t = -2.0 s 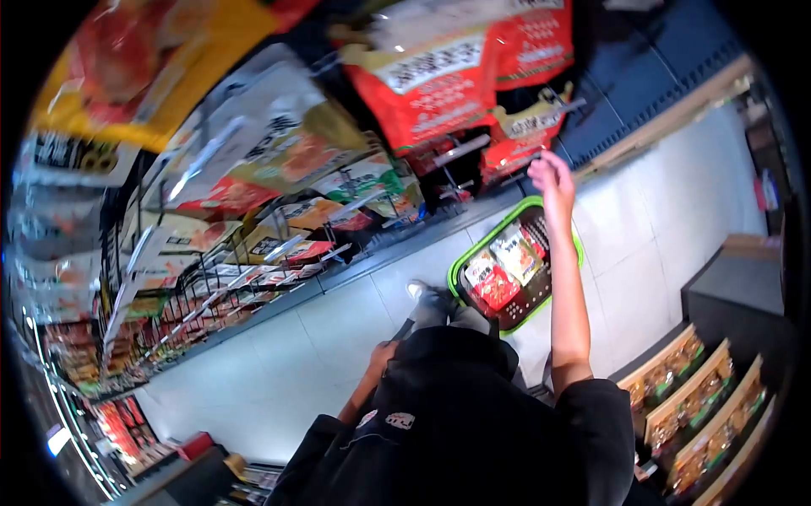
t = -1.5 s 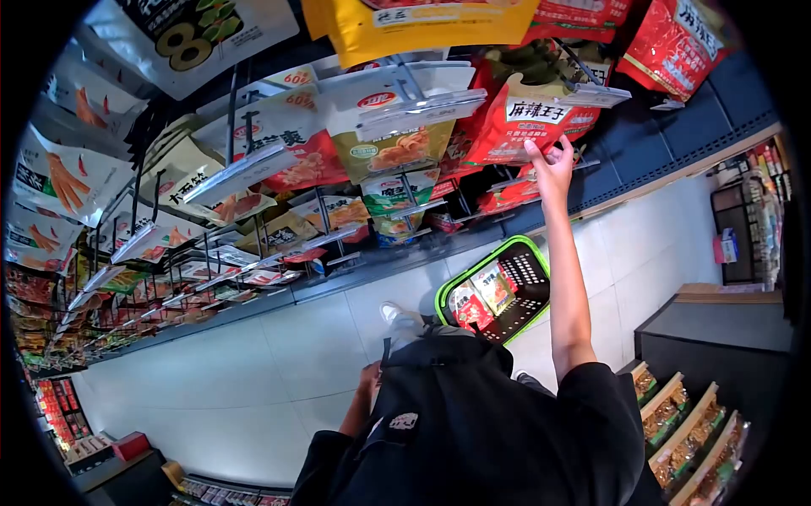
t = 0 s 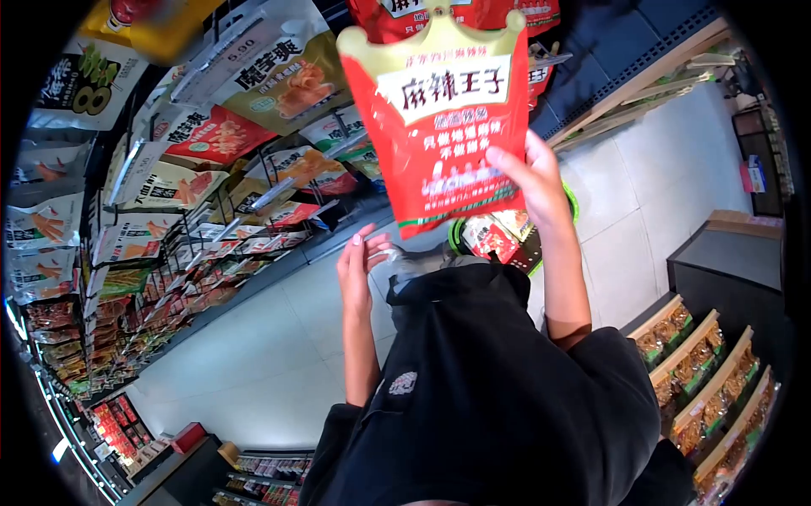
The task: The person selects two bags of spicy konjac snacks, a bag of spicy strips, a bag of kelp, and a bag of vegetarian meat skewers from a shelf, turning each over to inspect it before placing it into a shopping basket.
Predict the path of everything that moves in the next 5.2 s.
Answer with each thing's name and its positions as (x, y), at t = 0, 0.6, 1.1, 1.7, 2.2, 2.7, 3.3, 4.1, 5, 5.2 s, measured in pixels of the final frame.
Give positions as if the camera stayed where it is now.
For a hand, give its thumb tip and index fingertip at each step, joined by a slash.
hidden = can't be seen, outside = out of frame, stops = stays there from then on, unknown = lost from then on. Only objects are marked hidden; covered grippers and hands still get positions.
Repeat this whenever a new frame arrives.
red crown-topped spicy strips bag: (444, 124) (380, 179) (377, 181) (375, 182) (359, 182) (357, 181) (358, 180) (359, 182) stops
left hand: (359, 240)/(375, 233) (367, 260)/(372, 246) (364, 274)/(370, 255) (370, 286)/(370, 264) (356, 284)/(356, 261) (352, 282)/(351, 257) (354, 282)/(353, 256) (357, 286)/(356, 259) (363, 301)/(352, 261) (364, 304)/(348, 256)
right hand: (492, 151)/(491, 130) (450, 241)/(436, 213) (442, 256)/(429, 232) (439, 259)/(426, 235) (434, 269)/(421, 237) (432, 279)/(418, 237) (434, 278)/(419, 235) (436, 281)/(420, 236) (442, 284)/(427, 257) (442, 285)/(427, 258)

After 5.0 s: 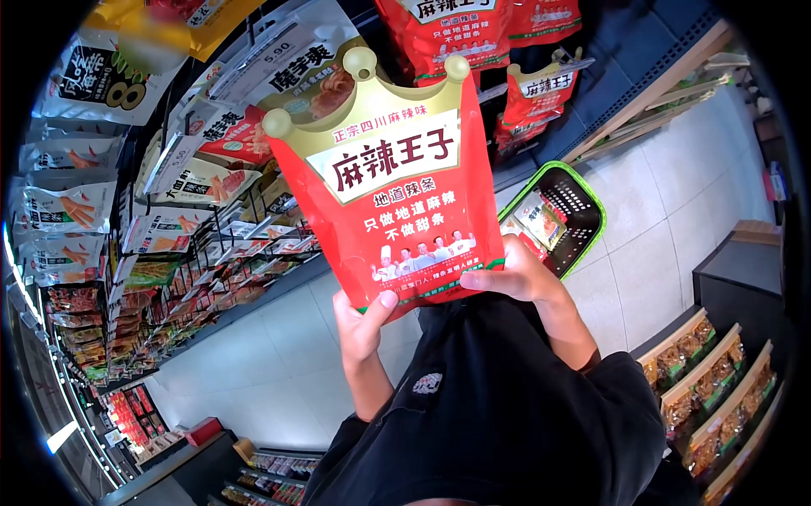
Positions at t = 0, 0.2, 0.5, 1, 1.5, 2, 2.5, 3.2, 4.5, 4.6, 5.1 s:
red crown-topped spicy strips bag: (393, 181) (394, 182) (393, 181) (424, 161) (427, 159) (426, 162) (431, 166) (430, 170) (434, 177) (470, 191) (478, 193)
left hand: (389, 294)/(381, 257) (390, 298)/(377, 252) (389, 289)/(392, 263) (395, 284)/(402, 272) (383, 281)/(390, 265) (382, 284)/(390, 267) (383, 288)/(393, 271) (386, 281)/(386, 263) (404, 259)/(404, 231) (423, 268)/(420, 238) (468, 297)/(462, 253)
right hand: (467, 280)/(453, 256) (467, 282)/(454, 256) (466, 280)/(455, 254) (475, 266)/(463, 236) (476, 262)/(463, 233) unknown

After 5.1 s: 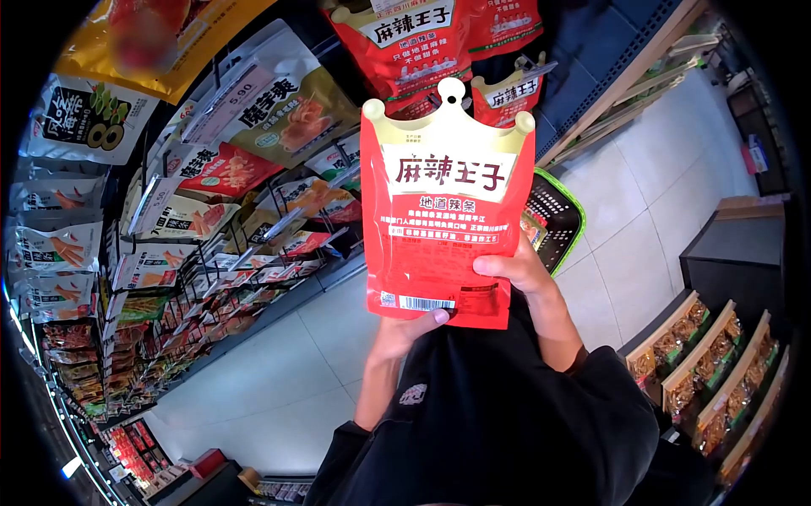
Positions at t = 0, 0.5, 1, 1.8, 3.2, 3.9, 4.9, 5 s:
red crown-topped spicy strips bag: (444, 213) (443, 211) (442, 210) (452, 183) (486, 270) stops
black shopping basket with green rim: (546, 225) (546, 225) (546, 225) (546, 225) (546, 225) (524, 224) (494, 237) (491, 239)

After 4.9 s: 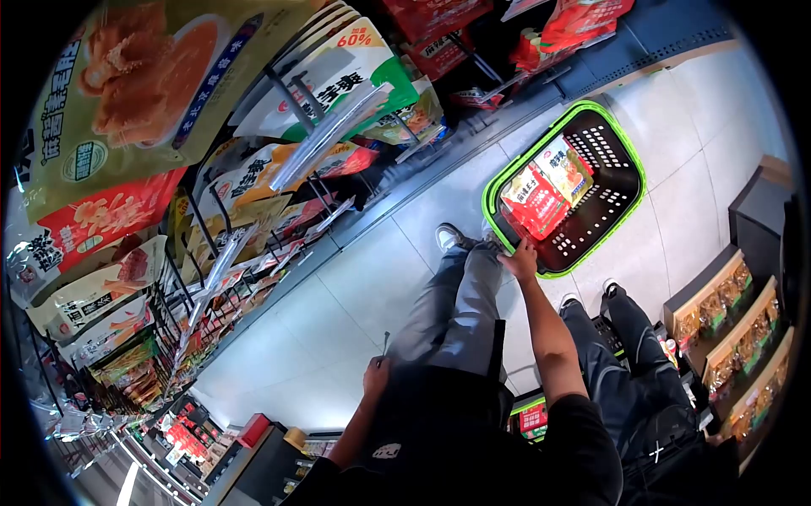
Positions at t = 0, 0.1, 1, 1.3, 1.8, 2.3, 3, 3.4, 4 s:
green and white konjac snack bag: (340, 89) (340, 89) (340, 89) (349, 98) (365, 157) (407, 297) (229, 470) (219, 471) (211, 463)
black shopping basket with green rim: (565, 190) (560, 192) (550, 246) stops
left hand: (387, 359)/(383, 357) (387, 360)/(383, 358) (392, 364)/(390, 362) (396, 353)/(396, 350) (388, 352)/(380, 343) (365, 367)/(355, 334) (268, 503)/(277, 495) (244, 491)/(267, 488) (232, 483)/(257, 483)
right hand: (499, 257)/(526, 239) (495, 258)/(520, 240) (449, 135)/(456, 130) (382, 62)/(405, 54) (404, 94)/(399, 102) (467, 260)/(456, 250) outside/(282, 485) outside/(271, 494) outside/(266, 495)

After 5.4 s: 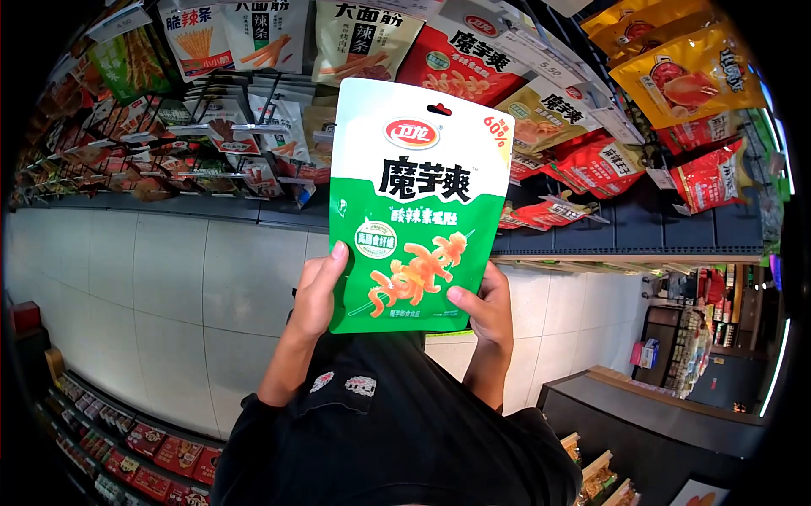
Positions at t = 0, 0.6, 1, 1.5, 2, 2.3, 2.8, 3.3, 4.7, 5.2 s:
green and white konjac snack bag: (417, 209) (401, 202) (394, 198) (407, 188) (434, 176) (440, 174) (436, 172) (443, 175) (418, 182) (438, 184)
left hand: (336, 244)/(370, 259) (323, 239)/(361, 250) (316, 234)/(356, 242) (334, 248)/(365, 246) (367, 295)/(376, 278) (353, 276)/(362, 258) (350, 270)/(354, 254) (344, 255)/(332, 226) (323, 282)/(370, 247) (353, 281)/(392, 255)
right hand: (451, 290)/(451, 250) (441, 297)/(438, 271) (433, 300)/(429, 286) (439, 290)/(435, 281) (454, 282)/(448, 263) (457, 277)/(451, 262) (454, 275)/(447, 264) (453, 273)/(449, 261) (451, 282)/(488, 243) (481, 290)/(473, 259)

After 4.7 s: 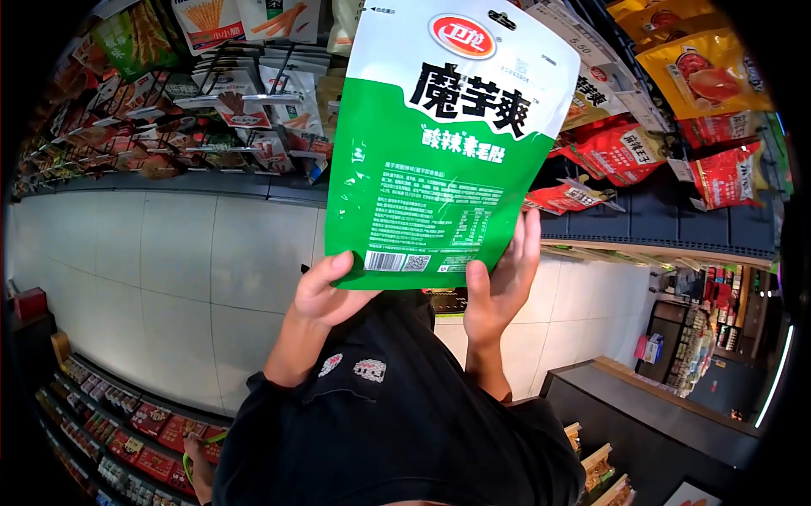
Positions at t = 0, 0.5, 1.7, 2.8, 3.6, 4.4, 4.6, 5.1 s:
green and white konjac snack bag: (444, 149) (464, 154) (530, 160) (451, 157) (450, 154) (453, 156) (456, 158) (459, 158)
left hand: (338, 254)/(390, 217) (371, 253)/(412, 227) (413, 277)/(461, 248) (352, 272)/(400, 242) (354, 258)/(403, 232) (358, 260)/(405, 234) (360, 261)/(406, 238) unknown
right hand: (475, 258)/(514, 218) (504, 268)/(496, 235) unknown

